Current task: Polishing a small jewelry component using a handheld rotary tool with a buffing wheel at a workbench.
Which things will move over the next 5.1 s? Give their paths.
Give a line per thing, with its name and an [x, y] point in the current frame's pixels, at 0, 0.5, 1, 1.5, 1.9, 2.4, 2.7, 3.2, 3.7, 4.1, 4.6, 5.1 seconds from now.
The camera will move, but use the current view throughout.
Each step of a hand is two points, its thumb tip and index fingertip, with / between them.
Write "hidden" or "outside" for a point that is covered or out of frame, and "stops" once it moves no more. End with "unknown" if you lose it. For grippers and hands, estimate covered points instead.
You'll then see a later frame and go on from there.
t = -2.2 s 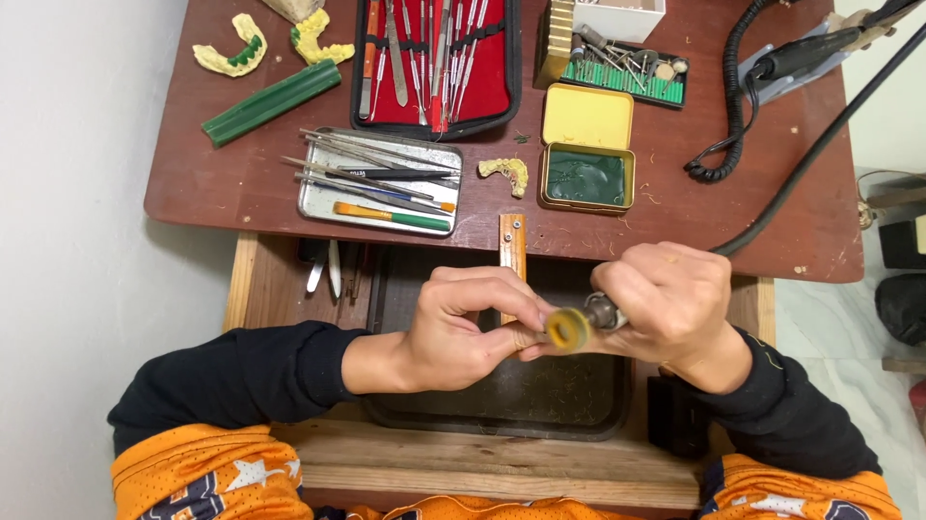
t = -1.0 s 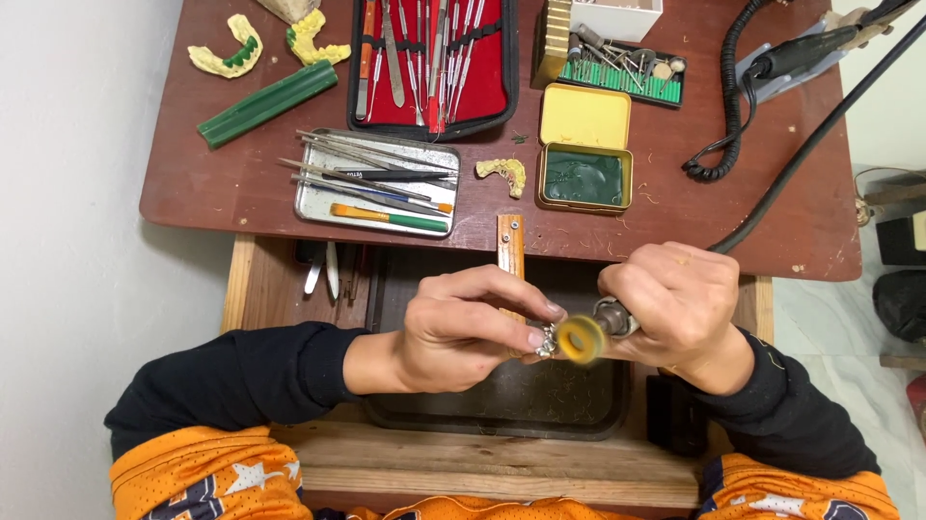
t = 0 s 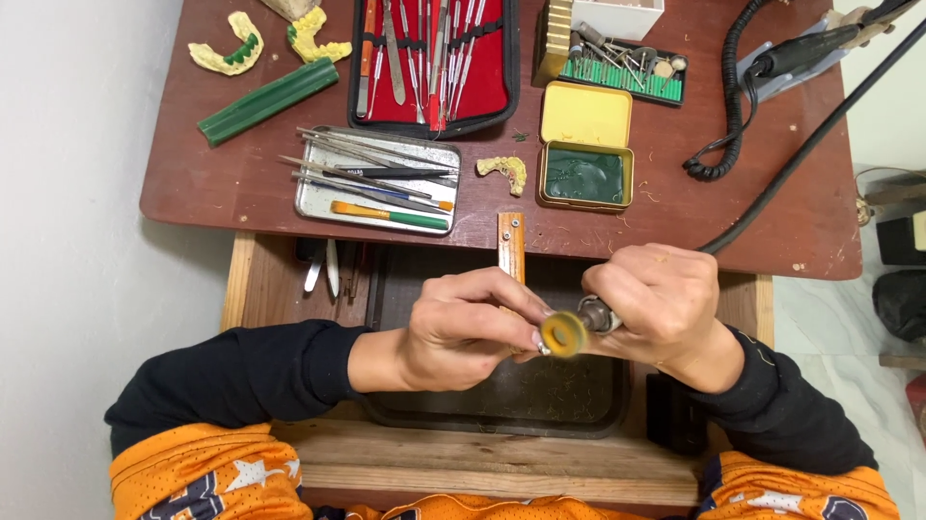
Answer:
rotary handpiece with yellow buffing wheel: [598, 313] [597, 317] [598, 319] [602, 313] [603, 310] [604, 320] [609, 317] [649, 321] [631, 371] [624, 364] [626, 363] [648, 316]
small silver dental grill: [541, 344] [539, 342] [540, 337] [543, 338] [545, 339] [548, 348] [549, 346] [551, 336] [551, 310] [557, 315] [552, 304] [552, 285]
left hand: [544, 331]/[542, 351] [541, 331]/[540, 350] [545, 329]/[540, 343] [548, 326]/[542, 344] [546, 327]/[541, 345] [548, 340]/[546, 357] [545, 333]/[544, 354] [537, 339]/[541, 337] [528, 313]/[550, 312] [539, 320]/[555, 321] [541, 294]/[547, 305] [548, 296]/[553, 252]
right hand: [545, 318]/[598, 299] [552, 307]/[596, 301] [554, 305]/[599, 302] [554, 318]/[605, 298] [553, 313]/[605, 294] [558, 313]/[602, 303] [561, 305]/[607, 299] [562, 317]/[638, 297] [571, 324]/[572, 300] [578, 331]/[582, 291] [572, 319]/[573, 296] [581, 282]/[602, 253]

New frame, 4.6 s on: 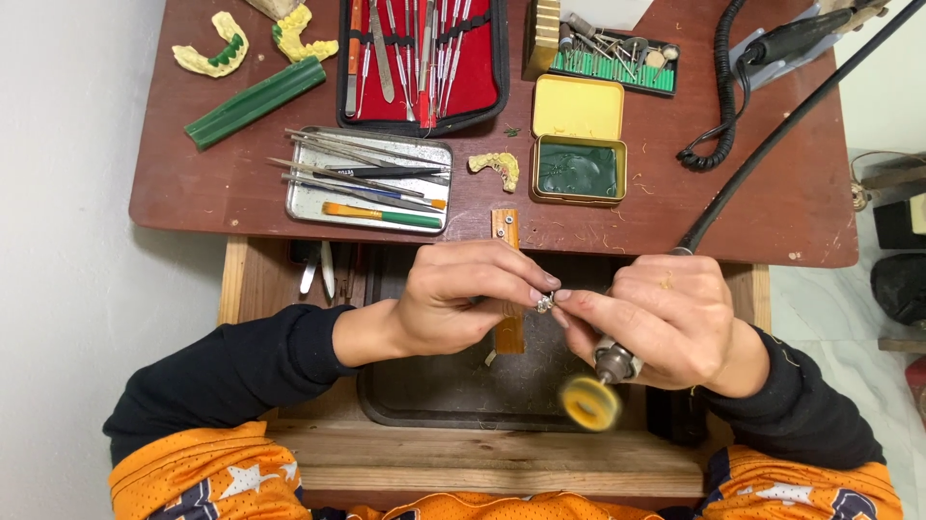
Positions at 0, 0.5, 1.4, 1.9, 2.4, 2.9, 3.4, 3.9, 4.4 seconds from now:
rotary handpiece with yellow buffing wheel: [619, 360] [640, 312] [614, 277] [601, 287] [601, 289] [606, 277] [619, 281] [602, 278] [599, 291]
small silver dental grill: [544, 302] [544, 283] [545, 287] [543, 293] stops
left hand: [533, 291]/[539, 303] [540, 294]/[544, 249] [539, 321]/[543, 263] [539, 328]/[549, 270] stops
right hand: [564, 317]/[565, 293] [573, 279]/[593, 249] [533, 334]/[641, 279] [523, 353]/[633, 289] [523, 358]/[635, 292] [528, 354]/[639, 282] [534, 347]/[639, 280] [523, 353]/[639, 287] [522, 355]/[632, 294]

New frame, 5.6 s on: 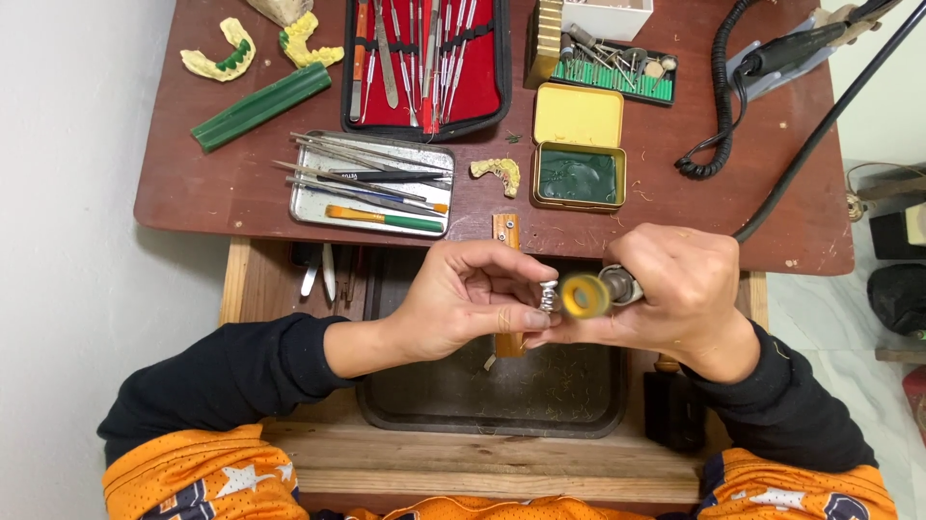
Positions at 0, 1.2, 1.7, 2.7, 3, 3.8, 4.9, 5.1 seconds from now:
rotary handpiece with yellow buffing wheel: [619, 285] [618, 282] [634, 274] [613, 253] [623, 251] [623, 231] [578, 223] [580, 224]
small silver dental grill: [548, 296] [547, 294] [533, 268] [507, 270] stops
white polishing compound block: [281, 9] [281, 9] [281, 9] [281, 9] [281, 9] [364, 15] [497, 241] [497, 241]
left hand: [540, 325]/[548, 278] [537, 325]/[544, 274] [530, 274]/[527, 243] [501, 273]/[509, 254] [326, 59]/[314, 29] [418, 95]/[388, 18] [486, 263]/[493, 194] [482, 262]/[497, 191]
right hand: [531, 351]/[641, 284] [536, 343]/[640, 283] [548, 300]/[652, 280] [601, 251]/[601, 223] [617, 252]/[622, 224] [616, 237]/[618, 196] [580, 239]/[583, 198] [583, 240]/[583, 197]

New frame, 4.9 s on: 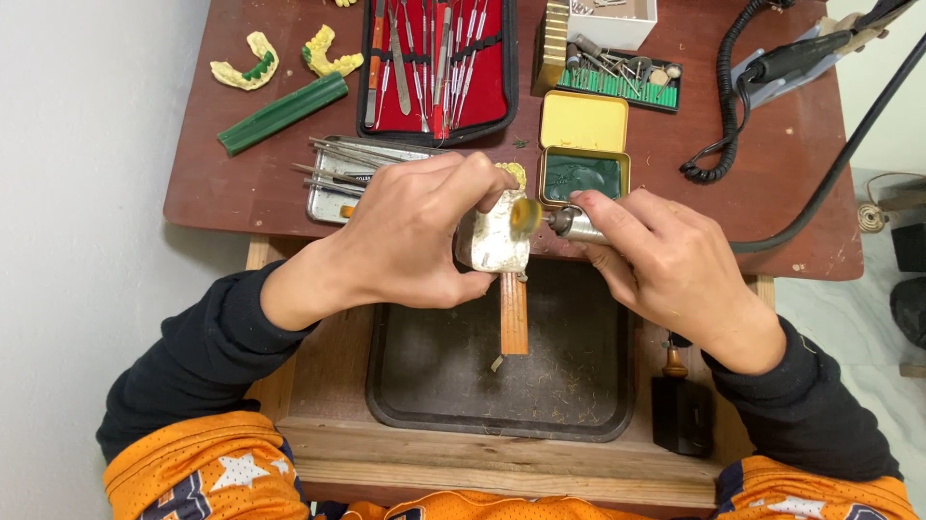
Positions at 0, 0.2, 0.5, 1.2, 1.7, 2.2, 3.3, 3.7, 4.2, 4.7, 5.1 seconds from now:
rotary handpiece with yellow buffing wheel: [580, 224] [582, 225] [583, 223] [586, 224] [586, 224] [582, 227] [575, 234] [583, 228] [619, 212] [619, 211] [635, 204]
white polishing compound block: [496, 234] [496, 234] [497, 236] [508, 236] [504, 237] [497, 244] [494, 249] [513, 243] [397, 79] [280, 0] [295, 12]
left hand: [490, 260]/[497, 194] [487, 260]/[500, 191] [486, 261]/[493, 199] [500, 265]/[513, 194] [496, 262]/[510, 192] [476, 270]/[479, 214] [472, 272]/[481, 213] [508, 278]/[483, 222] [419, 111]/[383, 38] [303, 12]/outside [348, 37]/[321, 9]
right hand: [583, 240]/[584, 199] [586, 241]/[585, 199] [585, 240]/[585, 199] [591, 238]/[588, 197] [587, 241]/[589, 198] [588, 241]/[586, 199] [595, 240]/[581, 208] [594, 241]/[585, 201] [615, 225]/[616, 183] [615, 225]/[616, 186] [630, 218]/[628, 174]

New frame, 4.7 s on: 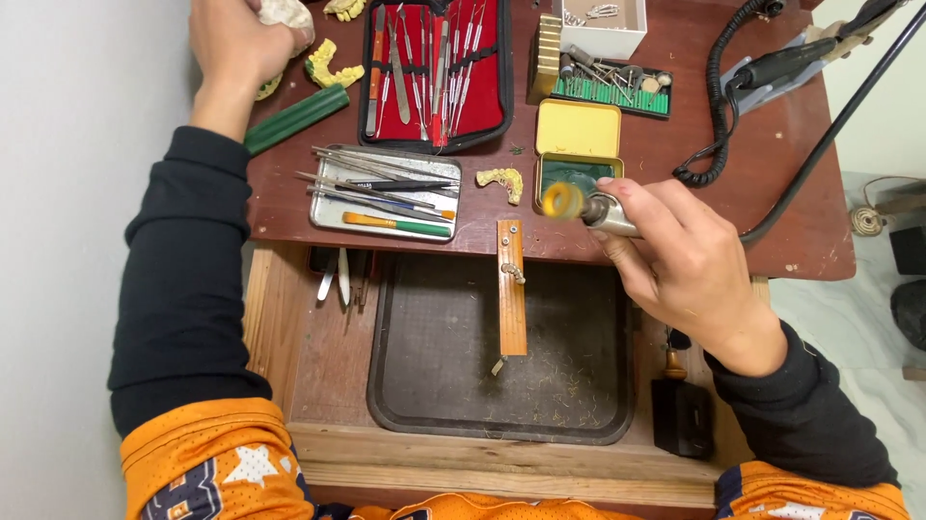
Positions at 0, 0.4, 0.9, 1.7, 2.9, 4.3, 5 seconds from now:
rotary handpiece with yellow buffing wheel: [611, 214] [626, 207] [580, 196] [532, 195] [632, 279] [655, 231] [631, 276]
small silver dental grill: [512, 272] [512, 272] [522, 276] [530, 354] [530, 281] [580, 173] [543, 261]
left hand: [306, 28]/[256, 13] [349, 51]/[323, 25] [497, 275]/[525, 246] [517, 352]/[508, 340] [521, 286]/[525, 269] [575, 192]/[557, 161] [541, 269]/[530, 244]
right hand: [607, 227]/[607, 190] [621, 221]/[619, 179] [593, 218]/[582, 163] [544, 216]/[543, 156] [566, 299]/[622, 255] [596, 257]/[648, 206] [546, 295]/[622, 254]

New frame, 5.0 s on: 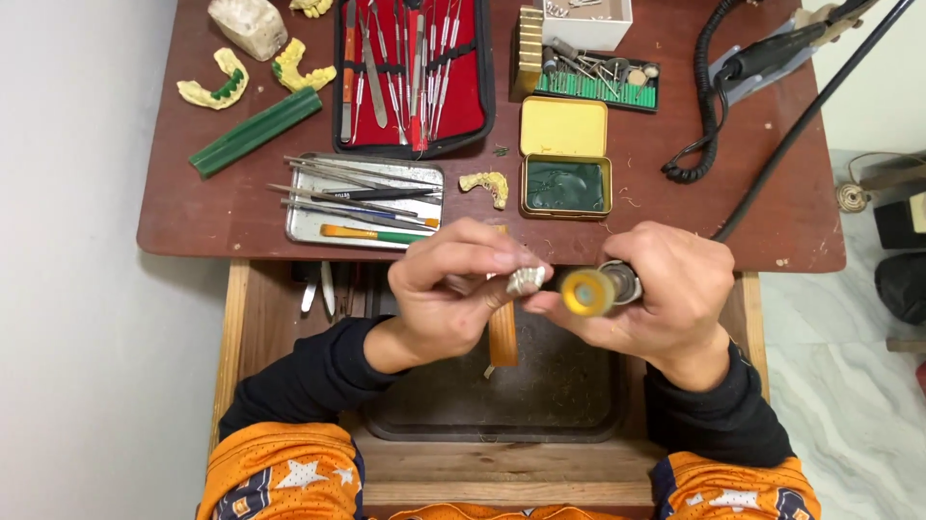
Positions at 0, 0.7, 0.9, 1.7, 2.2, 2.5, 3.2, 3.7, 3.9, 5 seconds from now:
rotary handpiece with yellow buffing wheel: [619, 283] [610, 281] [609, 280] [634, 268] [621, 281] [611, 281] [607, 281] [625, 281] [614, 285] [606, 273]
small silver dental grill: [527, 280] [541, 297] stops
left hand: [526, 283]/[513, 258] [543, 293]/[535, 286] [543, 289]/[535, 286] [548, 300]/[531, 287] [548, 298]/[538, 284] [546, 299]/[539, 288] [544, 289]/[540, 285] [546, 297]/[540, 287] [545, 299]/[541, 286] [544, 289]/[546, 290]
right hand: [533, 306]/[610, 260] [538, 310]/[626, 281] [535, 314]/[625, 280] [547, 304]/[624, 256] [554, 287]/[608, 268] [554, 280]/[603, 271] [563, 273]/[602, 273] [564, 271]/[611, 269] [563, 275]/[609, 274] [593, 254]/[609, 268]

